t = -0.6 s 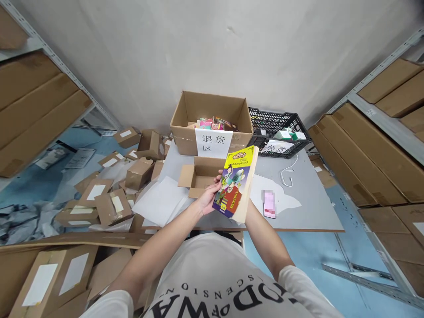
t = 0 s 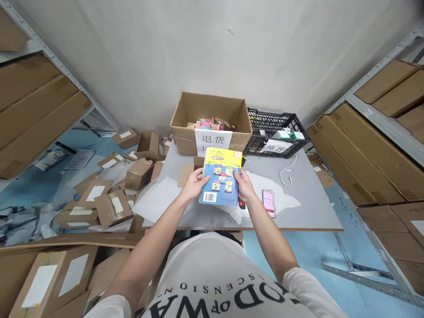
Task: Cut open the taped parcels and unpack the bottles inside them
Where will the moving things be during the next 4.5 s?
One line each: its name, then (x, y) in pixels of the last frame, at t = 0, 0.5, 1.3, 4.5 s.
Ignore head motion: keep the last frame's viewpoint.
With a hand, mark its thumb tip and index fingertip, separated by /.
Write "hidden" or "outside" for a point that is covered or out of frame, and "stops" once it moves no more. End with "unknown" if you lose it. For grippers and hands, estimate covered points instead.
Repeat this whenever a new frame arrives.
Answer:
yellow and blue illustrated book: (221, 178) (222, 180) (215, 174) (216, 126)
right hand: (234, 172)/(232, 169) (235, 178)/(234, 171) (217, 193)/(214, 176) unknown

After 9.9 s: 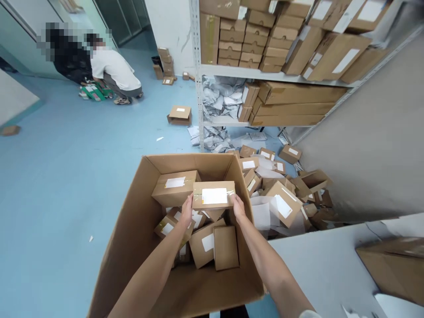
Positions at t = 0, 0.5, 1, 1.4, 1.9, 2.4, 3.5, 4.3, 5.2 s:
taped cardboard parcel with white labels: (214, 195) (232, 249) outside outside outside outside outside outside outside
left hand: (190, 195)/(196, 193) (181, 269)/(195, 230) outside/(304, 282) outside outside outside outside outside outside
right hand: (233, 196)/(231, 193) (276, 294)/(271, 259) outside outside outside outside outside outside outside

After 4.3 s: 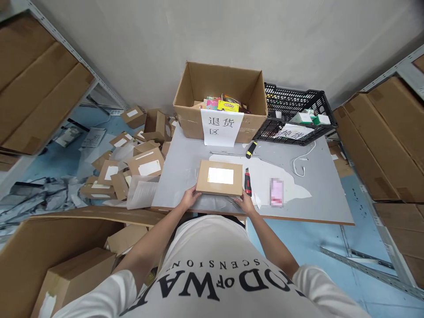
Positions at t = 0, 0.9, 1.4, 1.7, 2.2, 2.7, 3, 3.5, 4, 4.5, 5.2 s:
left hand: (202, 194)/(202, 186) (202, 178)/(202, 178) (202, 179)/(202, 176) (199, 178)/(199, 176) (202, 192)/(203, 188) (199, 179)/(201, 179) (201, 178)/(202, 177) (203, 179)/(201, 173) (201, 193)/(202, 185) (200, 184)/(201, 182) (202, 180)/(201, 175)
right hand: (235, 199)/(238, 187) (242, 181)/(241, 187) (241, 178)/(241, 181) (246, 178)/(242, 180) (238, 197)/(237, 190) (242, 182)/(240, 187) (239, 179)/(240, 187) (240, 177)/(240, 183) (237, 198)/(237, 187) (240, 187)/(238, 186) (240, 179)/(241, 182)

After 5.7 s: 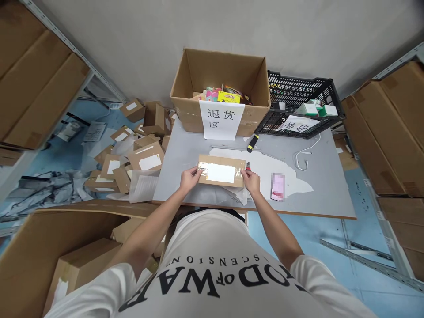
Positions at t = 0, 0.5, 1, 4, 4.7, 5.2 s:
red and black utility knife: (248, 168) (249, 173) (248, 169) (257, 191) (243, 164) (189, 169)
left hand: (202, 171)/(200, 166) (201, 166)/(201, 163) (210, 174)/(201, 160) (221, 180)/(212, 158) (190, 169)/(189, 166) (203, 177)/(199, 167)
right hand: (242, 171)/(241, 173) (248, 172)/(249, 170) (245, 180)/(250, 172) (261, 192)/(265, 182) (250, 164)/(249, 161) (215, 168)/(216, 165)

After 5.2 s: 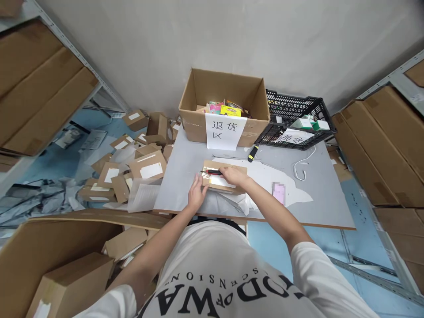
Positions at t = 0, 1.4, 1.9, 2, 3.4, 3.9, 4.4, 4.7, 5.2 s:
red and black utility knife: (213, 171) (243, 177) (259, 181) (260, 183) (251, 178) (250, 180) (243, 198) (243, 198) (245, 165)
left hand: (207, 185)/(203, 175) (208, 187)/(211, 184) (209, 188)/(212, 184) (209, 189)/(213, 185) (192, 179)/(201, 176) unknown
right hand: (220, 176)/(220, 174) (251, 180)/(249, 177) (266, 185)/(266, 183) (267, 187)/(267, 186) (255, 179)/(252, 181) (253, 182)/(249, 184) (245, 199)/(238, 197) (246, 200)/(240, 197) (247, 167)/(245, 168)

